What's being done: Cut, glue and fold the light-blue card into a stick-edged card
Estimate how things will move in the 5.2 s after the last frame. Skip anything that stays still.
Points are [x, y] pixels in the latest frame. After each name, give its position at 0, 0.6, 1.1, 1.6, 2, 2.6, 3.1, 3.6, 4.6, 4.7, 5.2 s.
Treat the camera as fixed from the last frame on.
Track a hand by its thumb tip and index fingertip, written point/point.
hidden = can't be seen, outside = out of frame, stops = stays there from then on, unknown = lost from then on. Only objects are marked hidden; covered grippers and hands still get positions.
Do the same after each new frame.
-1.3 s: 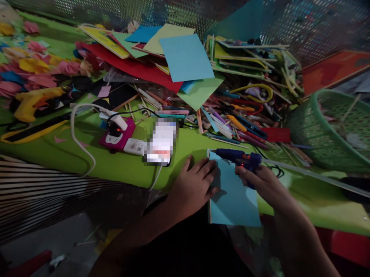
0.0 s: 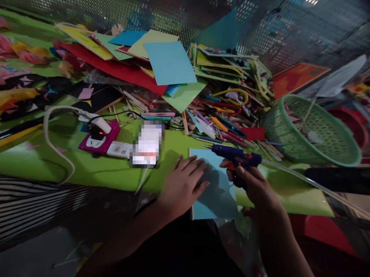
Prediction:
dark blue hot glue gun: [240, 158] [259, 154] [250, 151] [247, 152] [258, 158] [235, 158] [216, 156] stops
long translucent glue stick: [315, 185] [327, 231] [358, 242] [356, 227] [311, 218] [290, 170] [266, 164] [264, 164] stops
left hand: [209, 181]/[210, 168] [253, 183]/[247, 177] [247, 181]/[246, 174] [247, 183]/[244, 177] [249, 188]/[250, 175] [194, 190]/[195, 174] stops
right hand: [235, 165]/[224, 167] [259, 175]/[249, 156] [292, 178]/[294, 178] [288, 172]/[287, 172] [245, 169]/[238, 161] [228, 165]/[222, 174] [209, 162]/[213, 178] [209, 163]/[211, 174] [209, 163]/[210, 171] [209, 163]/[211, 172] [208, 163]/[215, 177]

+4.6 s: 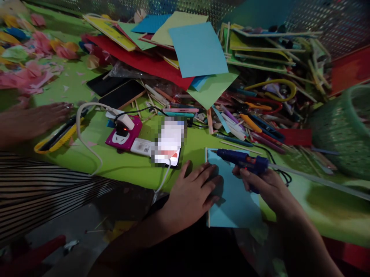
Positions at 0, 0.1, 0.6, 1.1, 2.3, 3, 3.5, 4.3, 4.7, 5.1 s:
dark blue hot glue gun: [249, 162] [247, 162] [247, 162] [250, 163] [252, 165] [252, 164] [262, 165] [256, 165] [260, 166] [268, 167]
long translucent glue stick: [321, 180] [320, 180] [319, 183] [321, 186] [324, 190] [330, 193] [342, 196] [342, 199] [349, 202] [355, 202]
right hand: [238, 168]/[236, 176] [237, 168]/[237, 178] [236, 168]/[242, 184] [240, 170]/[247, 187] [240, 172]/[250, 189] [242, 171]/[251, 190] [250, 172]/[259, 192] [246, 172]/[255, 191] [250, 172]/[259, 193] [256, 173]/[265, 192]

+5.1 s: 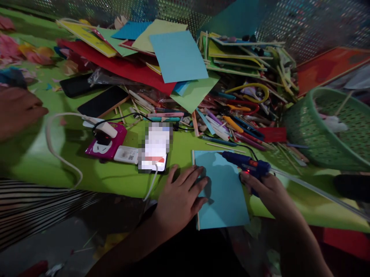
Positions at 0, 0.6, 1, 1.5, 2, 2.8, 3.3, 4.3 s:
dark blue hot glue gun: [250, 165] [253, 165] [249, 165] [247, 165] [259, 166] [259, 167] [257, 166] [262, 166]
long translucent glue stick: [321, 192] [327, 193] [328, 194] [328, 195] [341, 199] [349, 205] [350, 208] [356, 206]
right hand: [240, 172]/[250, 189] [243, 172]/[250, 187] [239, 172]/[249, 188] [239, 172]/[247, 185] [250, 173]/[250, 183] [250, 172]/[257, 188] [248, 172]/[256, 189] [253, 171]/[260, 188]

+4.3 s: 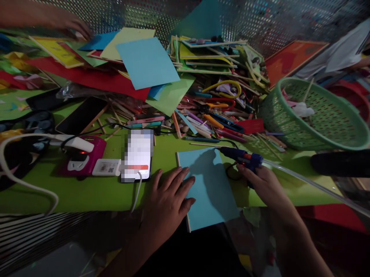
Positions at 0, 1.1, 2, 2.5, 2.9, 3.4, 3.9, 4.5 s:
dark blue hot glue gun: [245, 158] [237, 160] [275, 156] [265, 153] [273, 162] stops
long translucent glue stick: [318, 186] [311, 188] [352, 182] [349, 189] [313, 171] stops
thin wooden stick: [206, 144] [206, 144] [206, 144] [206, 144] [206, 143] [204, 148] [199, 153] [198, 153]
left hand: [193, 195]/[196, 181] [193, 195]/[195, 180] [189, 192]/[196, 179] [192, 193]/[197, 180] [193, 192]/[196, 179] [191, 179]/[191, 167] [191, 179]/[190, 169] [191, 180]/[190, 170]
right hand: [236, 165]/[245, 180] [226, 169]/[235, 178] [276, 158]/[273, 169] [261, 147]/[256, 146] [222, 145]/[219, 148] [227, 152]/[223, 151] [219, 155]/[210, 155] [214, 155]/[208, 154]

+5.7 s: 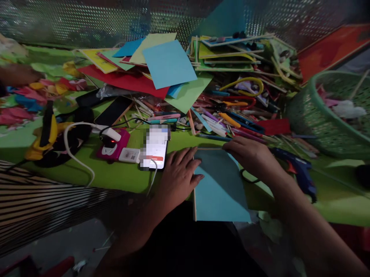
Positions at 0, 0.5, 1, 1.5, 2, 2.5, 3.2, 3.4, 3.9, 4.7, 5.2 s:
thin wooden stick: [212, 149] [217, 148] [217, 147] [216, 148] [215, 147] [216, 147] [221, 147] [222, 147] stops
left hand: [201, 174]/[201, 163] [201, 173]/[201, 162] [200, 172]/[201, 162] [199, 172]/[200, 161] [200, 172]/[201, 162] [202, 172]/[202, 161] [222, 171]/[220, 152] [223, 170]/[220, 151] [225, 173]/[221, 152] [209, 165]/[207, 147] [201, 164]/[199, 150]
right hand: [228, 149]/[223, 150] [248, 148]/[240, 147] [245, 156]/[233, 146] [240, 158]/[230, 146] [238, 159]/[232, 149] [237, 159]/[232, 149] [238, 171]/[235, 171] [238, 173]/[235, 171] [236, 175]/[234, 173] [237, 176]/[233, 170] [239, 176]/[233, 169]

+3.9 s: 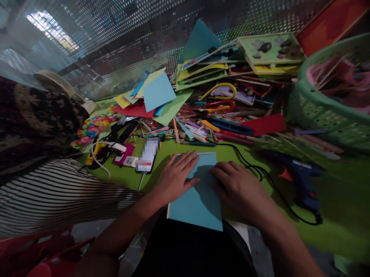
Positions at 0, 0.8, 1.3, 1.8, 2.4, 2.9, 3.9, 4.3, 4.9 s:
left hand: [200, 178]/[199, 157] [183, 169]/[185, 153] [180, 169]/[182, 156] [189, 173]/[188, 156] [194, 174]/[194, 158] [182, 168]/[183, 156] [178, 167]/[180, 158] [179, 167]/[179, 157] [200, 172]/[200, 155]

